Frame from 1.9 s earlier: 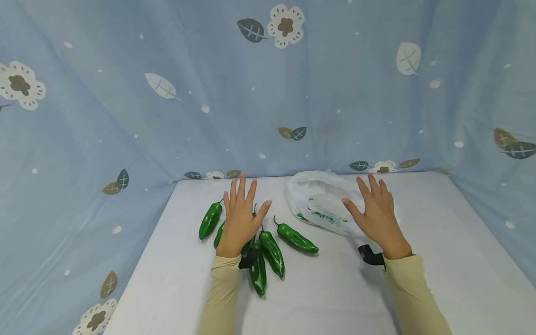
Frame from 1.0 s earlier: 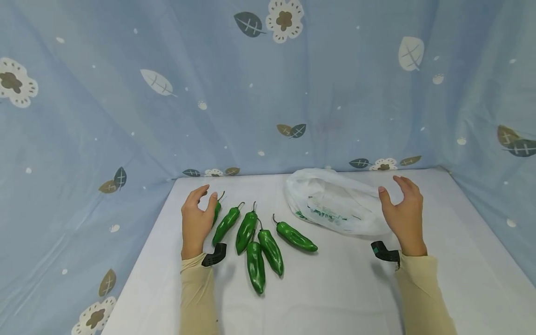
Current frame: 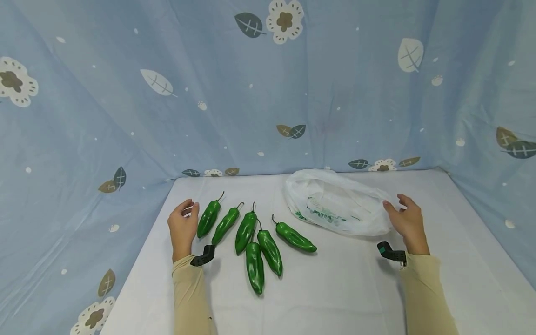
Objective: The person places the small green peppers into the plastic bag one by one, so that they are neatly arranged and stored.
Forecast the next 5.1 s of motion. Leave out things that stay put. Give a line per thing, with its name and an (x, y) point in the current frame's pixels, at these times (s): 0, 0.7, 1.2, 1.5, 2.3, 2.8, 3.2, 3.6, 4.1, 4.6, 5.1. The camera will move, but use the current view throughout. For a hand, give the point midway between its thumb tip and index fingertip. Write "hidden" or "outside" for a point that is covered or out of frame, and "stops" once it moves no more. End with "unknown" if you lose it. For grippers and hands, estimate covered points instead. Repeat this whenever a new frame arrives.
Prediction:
small green pepper: (209, 218) (209, 218) (210, 217) (210, 216) (211, 216) (212, 212) (218, 210) (227, 207) (240, 207) (257, 207) (274, 206)
left hand: (190, 202) (194, 213) (198, 217) (200, 218) (201, 218) (203, 214) (210, 211) (221, 208) (235, 206) (251, 202) (268, 200)
right hand: (396, 199) (394, 205) (393, 206) (392, 206) stops

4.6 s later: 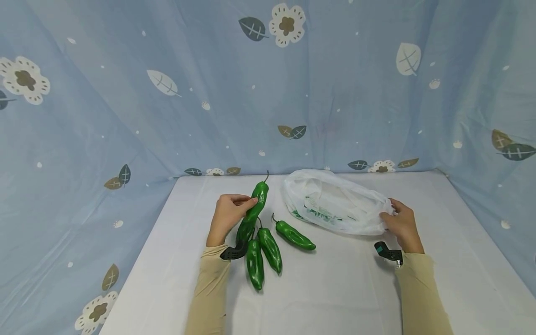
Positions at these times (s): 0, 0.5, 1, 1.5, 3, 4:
small green pepper: (257, 200) (272, 199) (285, 198) (300, 195) (336, 201) (351, 209)
left hand: (252, 200) (268, 199) (281, 197) (296, 195) (333, 201) (348, 210)

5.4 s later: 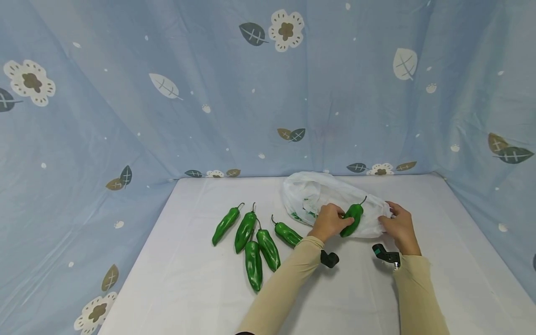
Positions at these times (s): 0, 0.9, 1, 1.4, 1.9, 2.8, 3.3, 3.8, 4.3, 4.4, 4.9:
left hand: (351, 220) (348, 221) (348, 219) (345, 209) (333, 202) (273, 188) (240, 188) (213, 196) (206, 206) (207, 208) (208, 215)

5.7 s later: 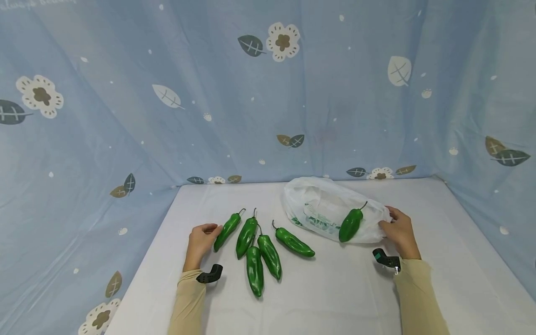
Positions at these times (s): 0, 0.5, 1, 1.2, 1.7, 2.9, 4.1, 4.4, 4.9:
small green pepper: (227, 231) (228, 231) (228, 231) (229, 231) (229, 232) (226, 226) (245, 218) (253, 216) (267, 215)
left hand: (216, 229) (219, 231) (220, 232) (220, 233) (219, 235) (219, 228) (237, 219) (246, 218) (260, 216)

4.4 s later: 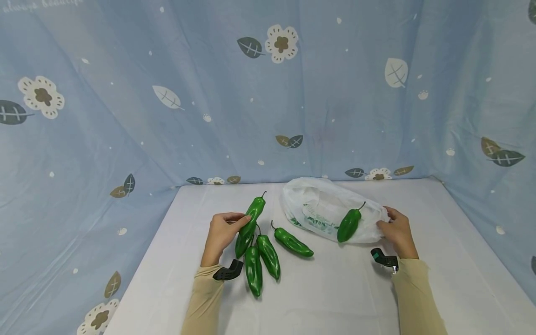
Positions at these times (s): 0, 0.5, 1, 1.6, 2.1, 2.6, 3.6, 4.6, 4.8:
small green pepper: (252, 215) (265, 214) (275, 212) (285, 208) (295, 208) (305, 208) (320, 209) (329, 212) (330, 212)
left hand: (245, 218) (259, 216) (269, 213) (279, 210) (290, 209) (300, 208) (316, 209) (325, 212) (327, 213)

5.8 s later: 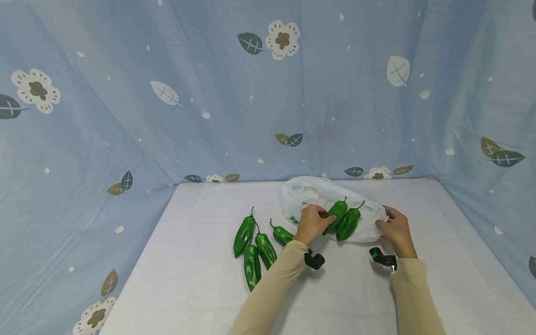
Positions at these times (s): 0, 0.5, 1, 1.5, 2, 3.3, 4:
left hand: (332, 218) (332, 218) (333, 219) (333, 222) (330, 212) (276, 204) (233, 205)

